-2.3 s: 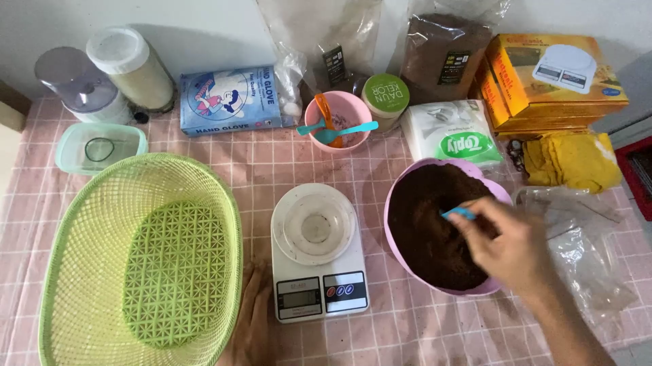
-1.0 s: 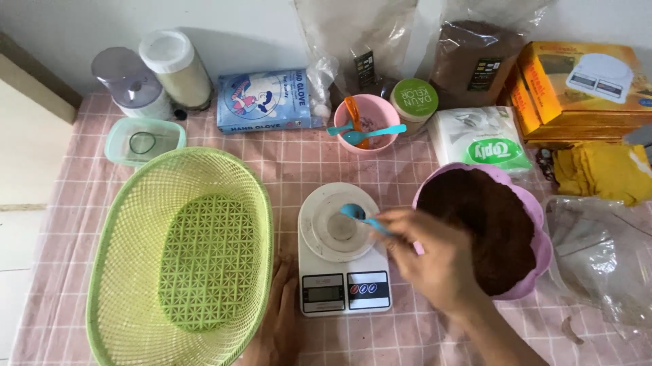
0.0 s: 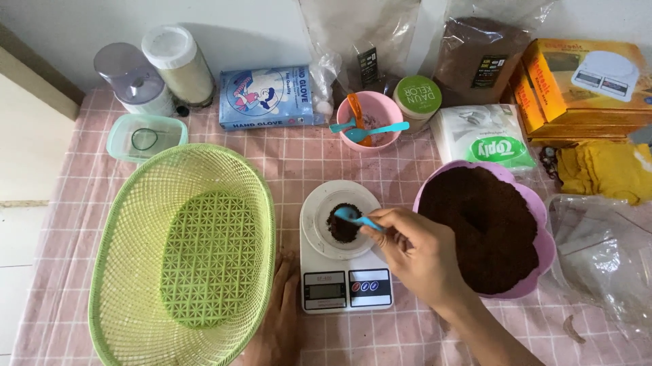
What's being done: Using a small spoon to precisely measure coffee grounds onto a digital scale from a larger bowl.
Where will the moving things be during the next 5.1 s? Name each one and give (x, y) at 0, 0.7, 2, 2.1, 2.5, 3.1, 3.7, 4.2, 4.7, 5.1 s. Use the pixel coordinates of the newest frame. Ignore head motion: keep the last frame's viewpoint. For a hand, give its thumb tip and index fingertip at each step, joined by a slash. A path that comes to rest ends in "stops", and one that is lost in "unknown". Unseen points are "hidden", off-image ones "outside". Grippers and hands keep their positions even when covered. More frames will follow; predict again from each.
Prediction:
blue measuring scoop: (360, 220) (419, 204) (528, 210) (541, 207) (535, 206) (527, 204) (362, 225) (478, 206) (560, 206) (493, 222)
left hand: (289, 294)/(299, 263) (291, 294)/(298, 265) (300, 290)/(299, 269) (299, 291)/(299, 270) (300, 290)/(298, 270) (295, 283)/(298, 266) (289, 294)/(299, 263) (287, 289)/(297, 266) stops
right hand: (364, 232)/(374, 233) (440, 204)/(444, 210) (548, 210)/(551, 212) (563, 203)/(566, 213) (559, 198)/(566, 209) (553, 198)/(562, 213) (370, 247)/(375, 240) (503, 214)/(508, 219) (579, 207)/(594, 227) (502, 228)/(513, 240)

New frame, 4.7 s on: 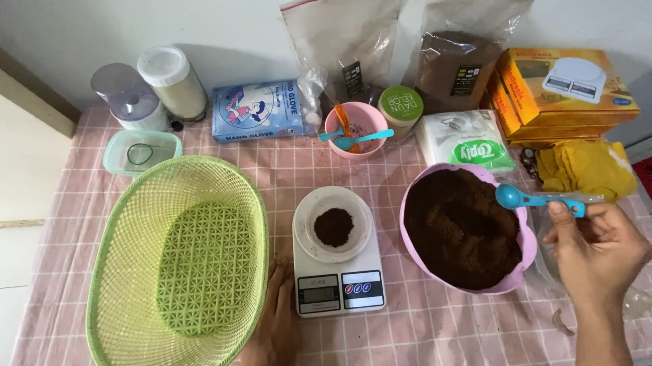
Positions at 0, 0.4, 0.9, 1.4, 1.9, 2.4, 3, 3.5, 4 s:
blue measuring scoop: (537, 201) (475, 219) (521, 203) (430, 201) (370, 223) (459, 203) (534, 204) (511, 202) (515, 198)
right hand: (554, 201)/(569, 219) (483, 224)/(494, 235) (545, 197)/(550, 215) (450, 204)/(457, 214) (383, 239)/(389, 240) (483, 208)/(494, 220) (548, 203)/(560, 220) (526, 199)/(538, 214) (537, 193)/(544, 207)

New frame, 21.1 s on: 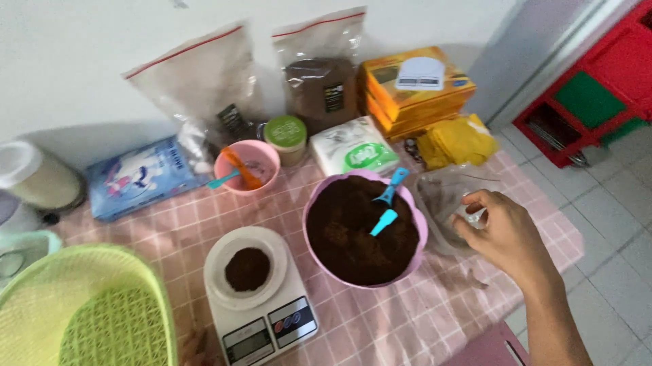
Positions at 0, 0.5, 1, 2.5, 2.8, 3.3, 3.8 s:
small clear plastic bag: (471, 206) (467, 202) (286, 307) (280, 279) (314, 249) (345, 265) (347, 227)
right hand: (456, 222)/(462, 204) (452, 223)/(478, 180) (287, 356)/(289, 253) (315, 288)/(317, 280) (364, 258)/(372, 252) (385, 251)/(392, 250) (371, 254)/(366, 223)

